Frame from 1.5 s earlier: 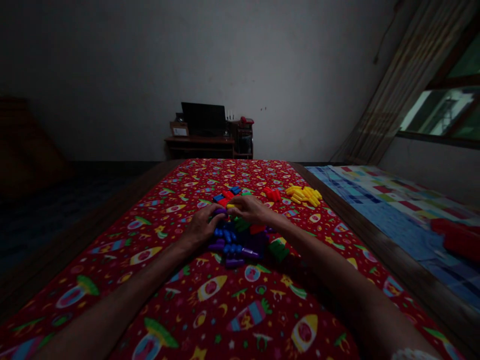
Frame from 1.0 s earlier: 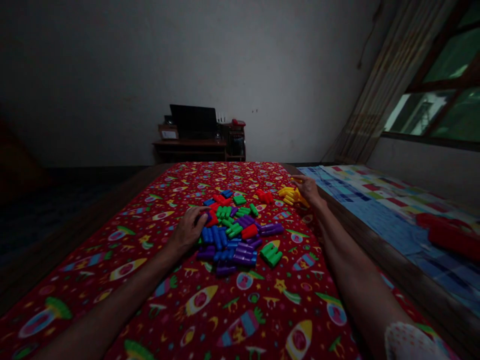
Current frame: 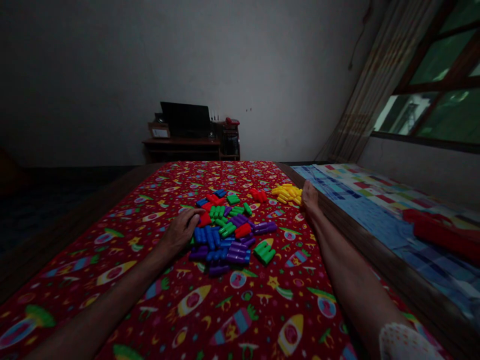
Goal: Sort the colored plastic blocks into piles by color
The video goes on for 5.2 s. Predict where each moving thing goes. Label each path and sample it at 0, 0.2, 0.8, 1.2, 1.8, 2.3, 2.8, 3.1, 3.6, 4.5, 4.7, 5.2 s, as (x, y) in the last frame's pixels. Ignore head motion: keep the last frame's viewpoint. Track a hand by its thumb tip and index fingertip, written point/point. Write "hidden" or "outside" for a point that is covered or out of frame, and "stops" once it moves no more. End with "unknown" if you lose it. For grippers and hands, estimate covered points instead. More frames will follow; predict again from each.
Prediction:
red block: (242, 230) (242, 230) (242, 230) (242, 230) (250, 210) (257, 195) (262, 195) hidden hidden hidden hidden hidden
red block: (205, 220) (205, 220) (205, 220) (205, 220) (205, 220) (198, 224) (200, 224) (200, 219) (237, 189) hidden hidden hidden
red block: hidden hidden hidden hidden hidden hidden hidden hidden (210, 198) (211, 199) (240, 185) hidden
left hand: (200, 215)/(205, 214) (199, 216)/(206, 215) (200, 216)/(206, 214) (200, 216)/(207, 214) (198, 215)/(204, 212) (206, 221)/(208, 213) (204, 220)/(202, 211) (201, 215)/(197, 208) (187, 209)/(194, 206) (178, 216)/(184, 205) stops
right hand: (306, 180)/(302, 185) (297, 180)/(292, 184) (273, 195)/(271, 193) (263, 189)/(258, 189) (238, 234)/(235, 224) (251, 199)/(250, 197) (270, 193)/(267, 198) (241, 193)/(235, 194) (239, 196)/(236, 187) (223, 197)/(221, 198) (246, 185)/(242, 184) (240, 189)/(234, 190)

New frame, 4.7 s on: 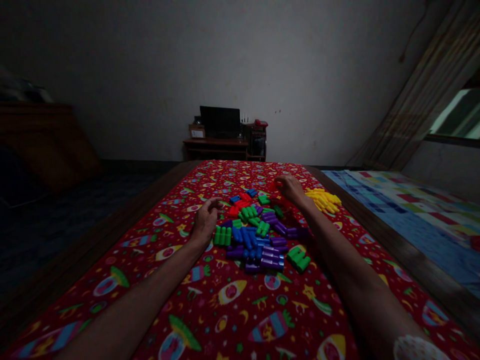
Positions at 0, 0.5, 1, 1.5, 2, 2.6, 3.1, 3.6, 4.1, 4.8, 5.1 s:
red block: (245, 198) (245, 198) (248, 192) (287, 192) hidden hidden hidden hidden hidden hidden hidden
red block: (241, 205) (241, 205) (241, 205) (241, 205) (241, 205) (242, 189) (284, 193) hidden hidden hidden hidden
red block: (233, 212) (233, 212) (233, 212) (233, 212) (233, 212) (233, 212) (233, 212) (232, 214) (264, 187) hidden hidden
blue block: (251, 193) (251, 193) (251, 193) (251, 193) (251, 193) (251, 193) (251, 193) (251, 193) (251, 193) (248, 195) (234, 210)
blue block: (235, 199) (235, 199) (235, 199) (235, 199) (235, 199) (235, 199) (235, 199) (235, 199) (235, 199) (235, 199) (222, 212)
right hand: (278, 185)/(273, 185) (272, 189)/(265, 189) (250, 191)/(245, 187) (296, 188)/(292, 190) (262, 186)/(258, 189) (246, 194)/(241, 189) (290, 192)/(279, 189) (234, 214)/(230, 216) (265, 190)/(260, 185) (244, 190)/(244, 194) (234, 197)/(237, 209)

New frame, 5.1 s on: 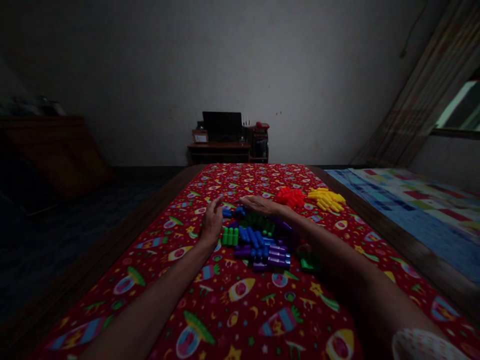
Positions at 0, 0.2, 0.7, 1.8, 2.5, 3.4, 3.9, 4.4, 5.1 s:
green block: (308, 260) (308, 260) (308, 260) (264, 237) hidden (274, 242) stops
pile of mixed colored blocks: (259, 241) (259, 241) (260, 239) (233, 228) (236, 232) (246, 234) stops
purple block: hidden hidden hidden hidden (254, 228) (296, 223) (296, 236) (352, 226) (349, 226)
purple block: hidden hidden hidden hidden hidden hidden (261, 239) (261, 237) (327, 209)
left hand: (220, 208)/(224, 197) (225, 207)/(229, 198) (226, 207)/(231, 198) (262, 249)/(271, 232) (209, 218)/(218, 217) (214, 216)/(221, 205) (263, 245)/(261, 245) (262, 241)/(264, 236) (243, 232)/(244, 225)
right hand: (239, 198)/(242, 210) (256, 198)/(262, 210) (293, 215)/(287, 218) (262, 206)/(258, 220) (258, 245)/(251, 233) (307, 224)/(304, 233) (298, 229)/(304, 240) (358, 215)/(351, 222) (332, 214)/(330, 214)

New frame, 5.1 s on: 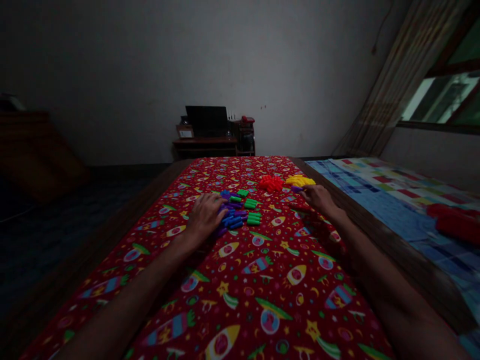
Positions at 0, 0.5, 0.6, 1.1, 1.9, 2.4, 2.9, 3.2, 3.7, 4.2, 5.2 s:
purple block: (298, 190) (314, 202) hidden hidden hidden hidden hidden hidden hidden hidden hidden
purple block: hidden (229, 208) (236, 208) (289, 189) (317, 202) hidden hidden hidden hidden hidden hidden
purple block: hidden hidden hidden hidden (223, 223) (246, 217) (317, 200) hidden hidden hidden hidden
purple block: hidden hidden hidden hidden hidden hidden (241, 218) (239, 215) (257, 213) (312, 202) (327, 213)
purple block: (226, 195) (226, 195) (226, 195) (226, 195) (226, 195) (226, 195) (226, 195) (226, 195) (226, 195) (226, 195) (261, 202)
left hand: (228, 211)/(229, 206) (226, 208)/(227, 205) (232, 208)/(232, 204) (228, 222)/(227, 218) (224, 228)/(222, 226) (245, 227)/(248, 212) (244, 222)/(246, 215) (241, 221)/(241, 203) (252, 220)/(252, 201) (250, 232)/(256, 228) (256, 207)/(252, 192)
right hand: (300, 193)/(300, 195) (311, 195)/(309, 192) (293, 194)/(289, 195) (294, 194)/(291, 195) (284, 202)/(278, 205) (254, 220)/(250, 218) (317, 193)/(324, 201) (323, 191)/(325, 198) (257, 216)/(255, 216) (313, 206)/(312, 203) (264, 211)/(256, 203)

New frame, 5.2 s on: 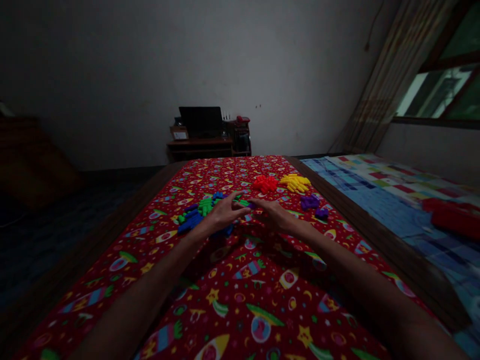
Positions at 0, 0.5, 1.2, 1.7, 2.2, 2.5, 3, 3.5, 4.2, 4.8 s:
purple block: (253, 204) (315, 202) hidden hidden hidden hidden hidden hidden hidden hidden
purple block: hidden hidden (219, 207) (222, 203) (234, 201) (247, 209) (302, 202) hidden hidden hidden
purple block: hidden hidden hidden hidden hidden hidden (230, 206) (236, 200) (307, 197) hidden
left hand: (249, 209)/(245, 194) (214, 197)/(216, 197) (220, 211)/(222, 209) (221, 208)/(223, 202) (237, 206)/(236, 191) (247, 215)/(249, 195) (226, 208)/(228, 205) (239, 204)/(236, 202) (200, 200)/(201, 197) (196, 206)/(191, 203)
right hand: (256, 214)/(248, 206) (314, 199)/(315, 204) (326, 217)/(327, 218) (318, 208)/(312, 209) (272, 202)/(268, 200) (246, 209)/(248, 216) (299, 197)/(302, 198) (276, 190)/(271, 192) (312, 195)/(313, 197) (297, 188)/(297, 192)

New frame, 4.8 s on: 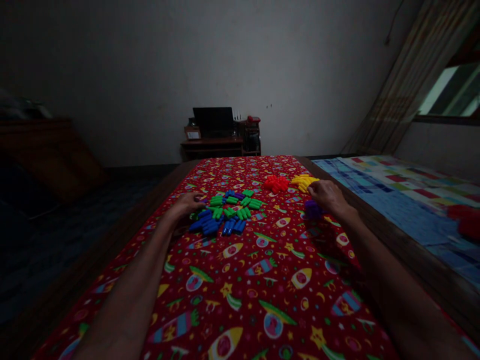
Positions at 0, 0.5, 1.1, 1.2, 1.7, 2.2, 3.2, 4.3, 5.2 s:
purple block: (203, 206) (263, 206) hidden hidden hidden hidden hidden hidden hidden
purple block: (239, 196) (239, 196) (239, 196) (239, 196) (244, 193) (303, 200) hidden hidden hidden
pile of purple blocks: (313, 209) (313, 209) (313, 209) (313, 209) (313, 209) (313, 209) (319, 204) (319, 202) (325, 205)
left hand: (209, 203)/(205, 199) (262, 211)/(261, 202) (228, 196)/(233, 193) (227, 194)/(232, 191) (248, 198)/(248, 191) (256, 222)/(258, 220) (260, 252)/(268, 252) (261, 252)/(269, 252) (240, 228)/(248, 225)
right hand: (310, 188)/(309, 193) (266, 212)/(261, 213) unknown

